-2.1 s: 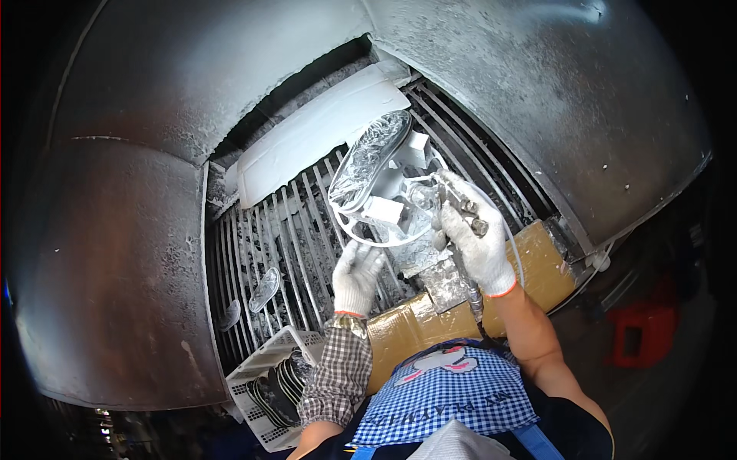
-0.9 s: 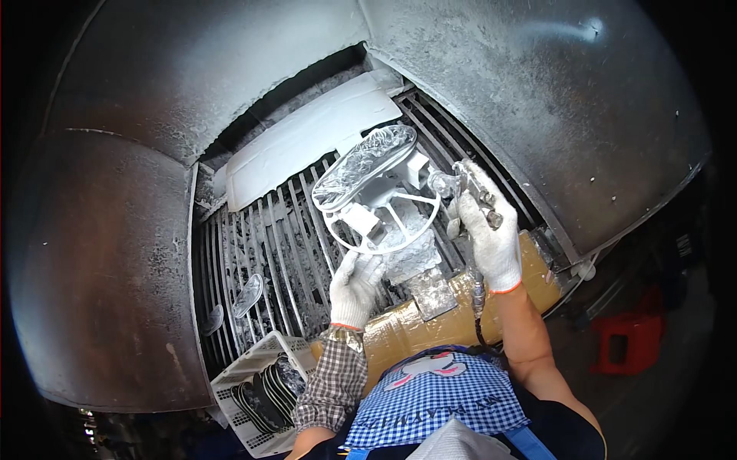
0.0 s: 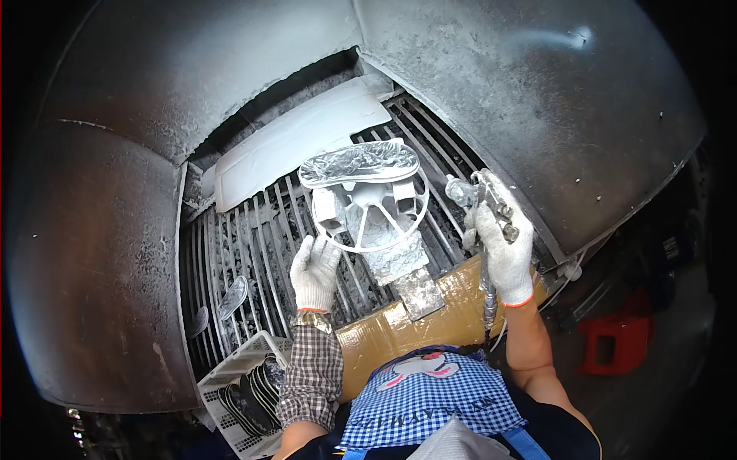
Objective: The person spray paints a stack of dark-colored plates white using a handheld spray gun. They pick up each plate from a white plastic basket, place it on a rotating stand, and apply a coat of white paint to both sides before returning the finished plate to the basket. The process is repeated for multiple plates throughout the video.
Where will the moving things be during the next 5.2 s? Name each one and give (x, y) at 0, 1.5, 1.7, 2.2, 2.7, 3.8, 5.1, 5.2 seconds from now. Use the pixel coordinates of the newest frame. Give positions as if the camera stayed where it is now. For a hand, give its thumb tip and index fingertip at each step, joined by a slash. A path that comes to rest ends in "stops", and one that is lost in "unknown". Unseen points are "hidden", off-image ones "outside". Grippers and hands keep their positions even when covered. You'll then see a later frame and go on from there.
metal spray gun: (480, 201) (457, 236) (449, 231) (445, 203) (448, 183) (497, 259) (480, 280) (480, 279)
left hand: (305, 245)/(313, 238) (306, 242)/(314, 237) (298, 233)/(306, 230) (294, 216)/(301, 213) (293, 210)/(299, 207) (394, 239)/(401, 232) (374, 160)/(377, 161) (373, 158)/(376, 160)
right hand: (479, 209)/(480, 180) (457, 249)/(452, 214) (446, 246)/(440, 211) (445, 209)/(438, 181) (441, 188)/(442, 161) (495, 267)/(500, 235) (473, 289)/(477, 261) (472, 289)/(477, 260)

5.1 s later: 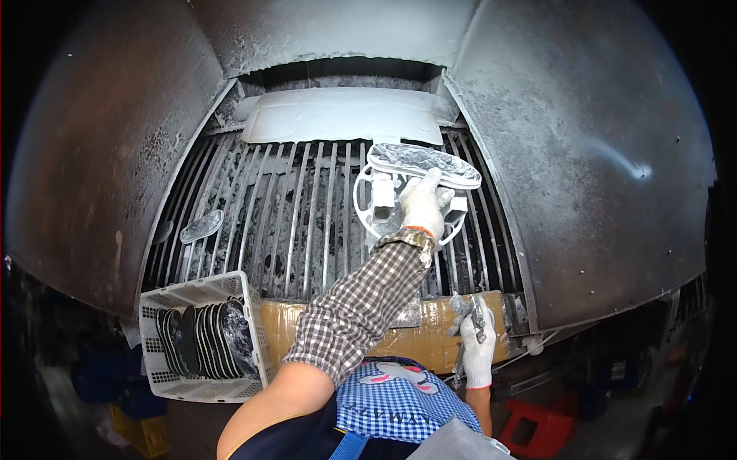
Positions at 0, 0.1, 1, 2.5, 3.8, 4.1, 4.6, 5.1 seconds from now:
metal spray gun: (472, 314) (472, 313) (472, 314) (454, 310) (435, 307) (425, 308) (418, 311) (417, 310)
white-edged plastic-wrapped sole plate: (424, 164) (424, 164) (424, 164) (303, 260) (247, 239) stops
left hand: (436, 171)/(434, 173) (436, 169)/(435, 172) (439, 165)/(438, 169) (306, 256)/(309, 255) (195, 351)/(183, 347) (208, 349)/(194, 347) (212, 350)/(195, 334) (202, 353)/(209, 326)
right hand: (466, 319)/(474, 298) (465, 318)/(475, 297) (465, 318)/(475, 296) (450, 315)/(455, 297) (428, 310)/(430, 289) (417, 310)/(421, 289) (409, 310)/(414, 289) unknown

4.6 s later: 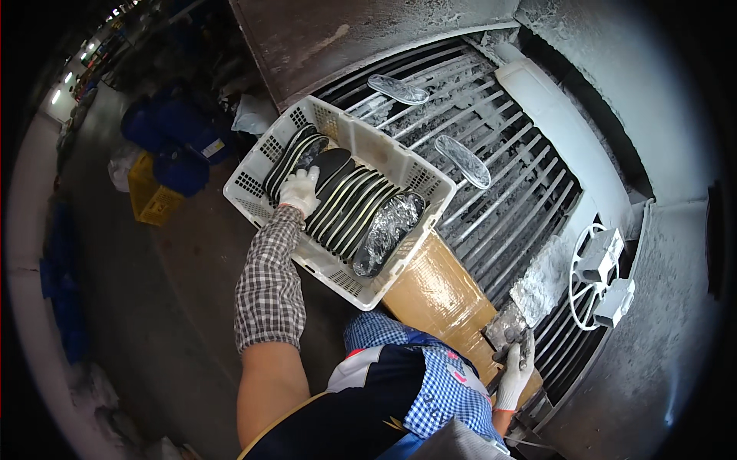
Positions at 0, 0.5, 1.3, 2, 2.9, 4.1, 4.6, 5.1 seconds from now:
black plastic-wrapped sole plate: (326, 169) (325, 167) (329, 167) (314, 159) (318, 160) (315, 175) (387, 235) (377, 234)
small stack of black sole plates: (294, 161) (294, 161) (294, 161) (297, 155) (305, 155) (313, 179) (391, 240) (381, 239)
left hand: (315, 200)/(313, 171) (306, 195)/(337, 180) (318, 200)/(324, 187) (303, 186)/(317, 178) (311, 189)/(277, 161) (308, 190)/(314, 165) (376, 249)/(385, 222) (371, 245)/(374, 223)

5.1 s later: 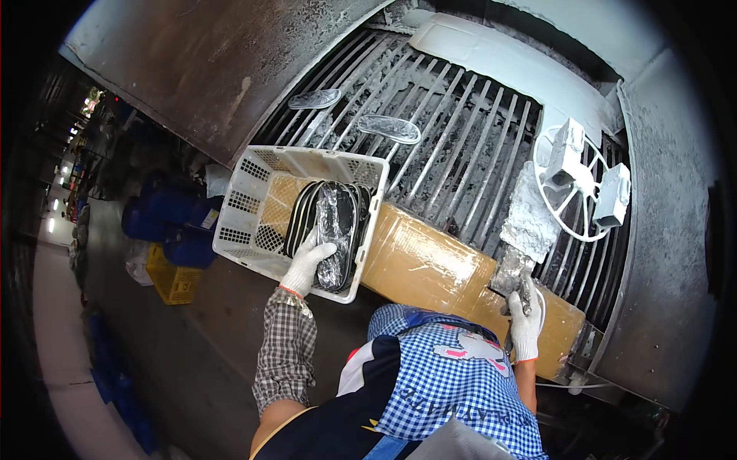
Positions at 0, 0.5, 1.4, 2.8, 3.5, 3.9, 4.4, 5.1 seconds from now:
metal spray gun: (522, 292) (521, 292) (520, 296) (516, 296) (527, 309) (537, 319) (534, 299) (557, 320)
black plastic-wrapped sole plate: (334, 235) (335, 233) (334, 228) (317, 225) (460, 237) (519, 252) (554, 267) (567, 207)
small stack of black sole plates: (333, 238) (334, 236) (334, 233) (346, 227) stops
left hand: (333, 246)/(335, 226) (337, 243)/(338, 221) (333, 237)/(340, 221) (321, 264)/(281, 227) (426, 250)/(428, 223) (490, 249)/(511, 236) (517, 266)/(544, 269) (531, 176)/(529, 150)
right hand: (514, 296)/(524, 274) (512, 296)/(523, 277) (512, 299)/(522, 278) (509, 300)/(521, 278) (519, 309)/(531, 292) (527, 325)/(549, 304) (519, 304)/(552, 279) (550, 321)/(570, 306)

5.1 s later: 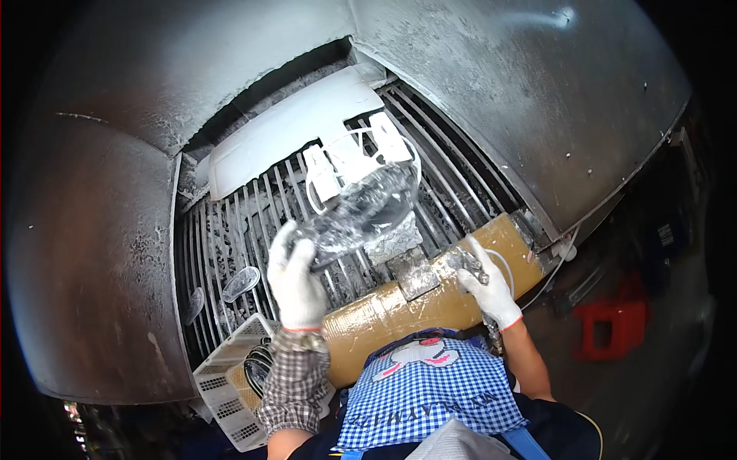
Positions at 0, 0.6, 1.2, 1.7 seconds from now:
black plastic-wrapped sole plate: (356, 215) (342, 137) (347, 137) (345, 141)
left hand: (303, 243)/(292, 223) (297, 142)/(294, 127) (304, 147)/(289, 142) (302, 156)/(291, 152)

